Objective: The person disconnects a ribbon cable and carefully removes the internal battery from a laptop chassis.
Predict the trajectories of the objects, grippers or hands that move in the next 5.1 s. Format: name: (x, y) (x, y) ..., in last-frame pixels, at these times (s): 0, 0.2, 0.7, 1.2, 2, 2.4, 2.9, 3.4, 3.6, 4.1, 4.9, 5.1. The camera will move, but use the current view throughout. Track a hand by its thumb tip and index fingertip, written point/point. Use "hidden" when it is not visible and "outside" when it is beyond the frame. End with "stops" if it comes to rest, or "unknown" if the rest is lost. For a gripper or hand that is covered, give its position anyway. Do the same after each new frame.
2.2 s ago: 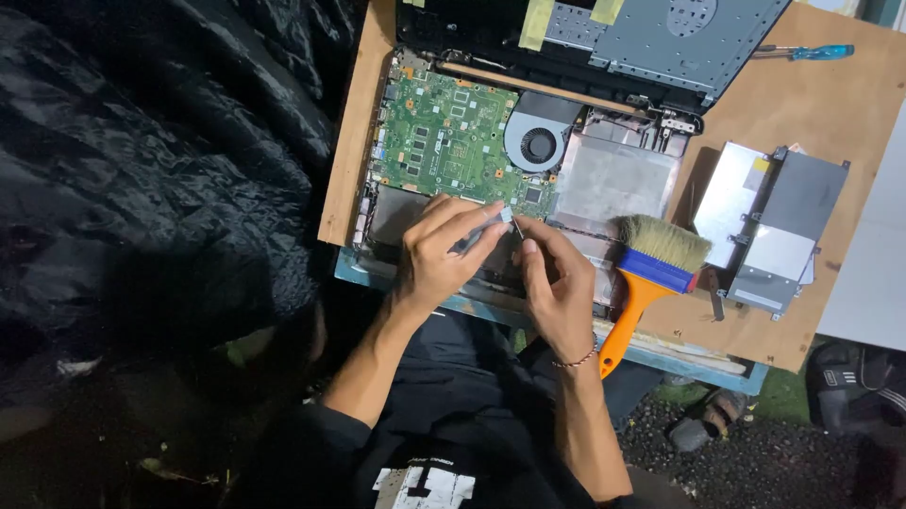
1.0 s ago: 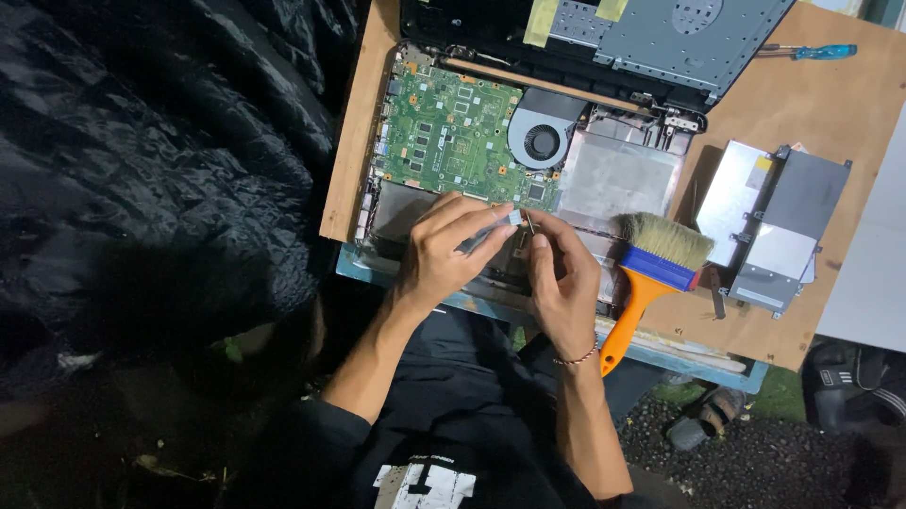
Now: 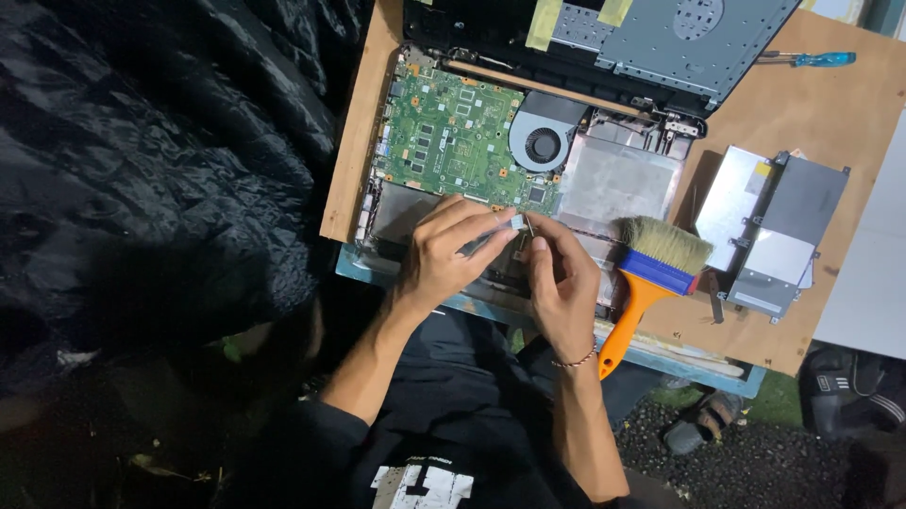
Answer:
white ribbon cable with blue ends: (474, 245) (474, 245) (467, 236) (416, 197) (467, 210) (455, 226) (455, 240) stops
yellow-handled screwdriver: (534, 236) (530, 238) (538, 233) (533, 248) (547, 258) (536, 244) stops
left hand: (514, 226)/(518, 210) (513, 226)/(519, 210) (510, 219)/(511, 204) (390, 174)/(415, 175) (524, 257)/(513, 232) (511, 232)/(500, 210) (522, 234)/(512, 217) stops
right hand: (540, 240)/(526, 213) (539, 240)/(524, 211) (544, 242)/(532, 208) (519, 243)/(519, 216) (521, 246)/(517, 244) (538, 248)/(528, 214) (538, 249)/(522, 223) stops

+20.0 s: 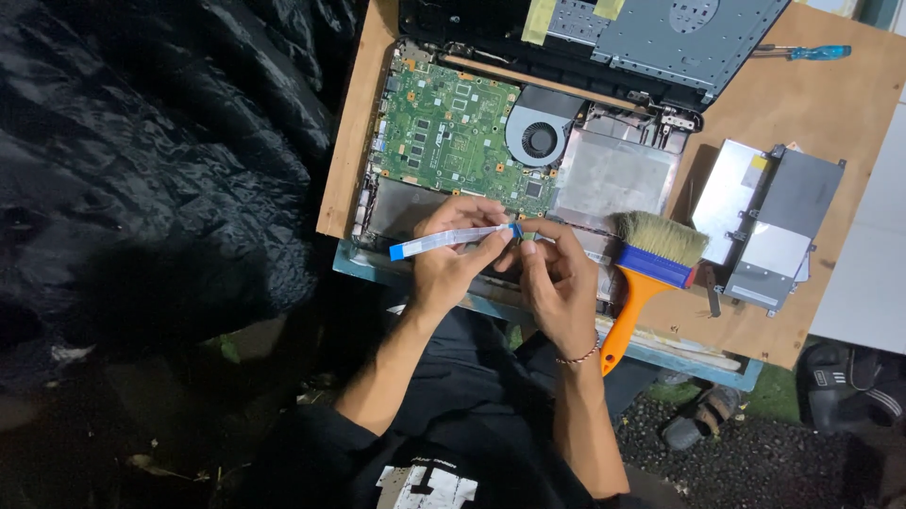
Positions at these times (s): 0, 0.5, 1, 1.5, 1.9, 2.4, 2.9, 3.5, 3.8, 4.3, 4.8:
yellow-handled screwdriver: (522, 242) (518, 245) (530, 239) (539, 237) (540, 243) (581, 234) (587, 236) (573, 233) (574, 235) (574, 235) (581, 247)
left hand: (512, 231)/(501, 209) (507, 229)/(493, 212) (511, 231)/(495, 213) (519, 241)/(508, 215) (522, 248)/(513, 223) (517, 233)/(510, 223) (508, 230)/(506, 222) (501, 230)/(500, 224) stops
right hand: (527, 242)/(517, 224) (523, 244)/(513, 221) (533, 240)/(522, 219) (526, 241)/(525, 235) (529, 242)/(524, 241) (576, 233)/(564, 221) (576, 233)/(575, 220) (578, 234)/(574, 212) (571, 233)/(586, 213) (577, 231)/(587, 219) (578, 241)/(587, 228)

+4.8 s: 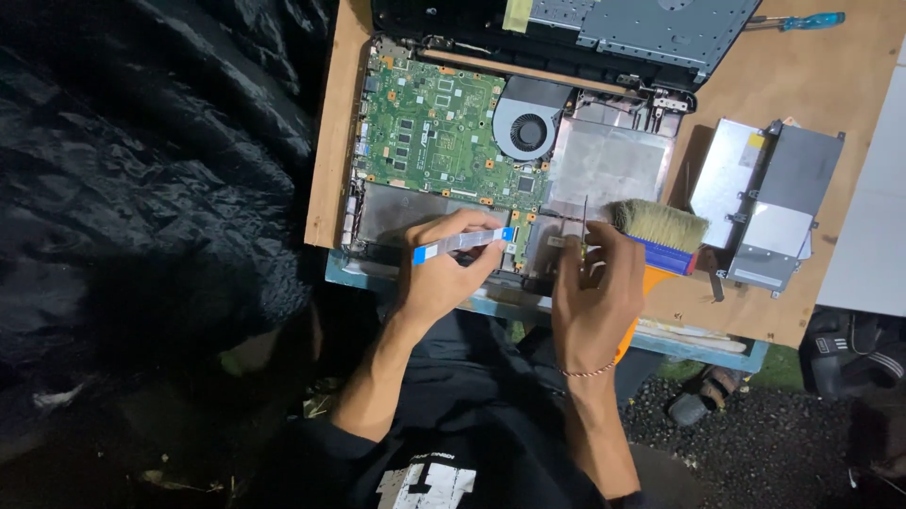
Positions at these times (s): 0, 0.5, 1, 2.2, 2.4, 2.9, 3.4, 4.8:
white ribbon cable with blue ends: (463, 242) (468, 242) (466, 245) (519, 236) (504, 243) (516, 248) (533, 248) (583, 257)
yellow-handled screwdriver: (583, 246) (625, 191) (601, 156) (592, 179) stops
left hand: (498, 237)/(501, 229) (505, 240)/(506, 233) (502, 240)/(507, 230) (500, 241)/(497, 215) (507, 247)/(503, 232) (513, 252)/(513, 235) (510, 255)/(511, 235) (519, 246)/(514, 229)
right hand: (579, 238)/(588, 225) (615, 198)/(630, 173) (587, 164)/(603, 149) (564, 257)/(568, 221) (515, 262)/(518, 229) (529, 257)/(522, 240) (541, 255)/(545, 223) (562, 254)/(573, 239)

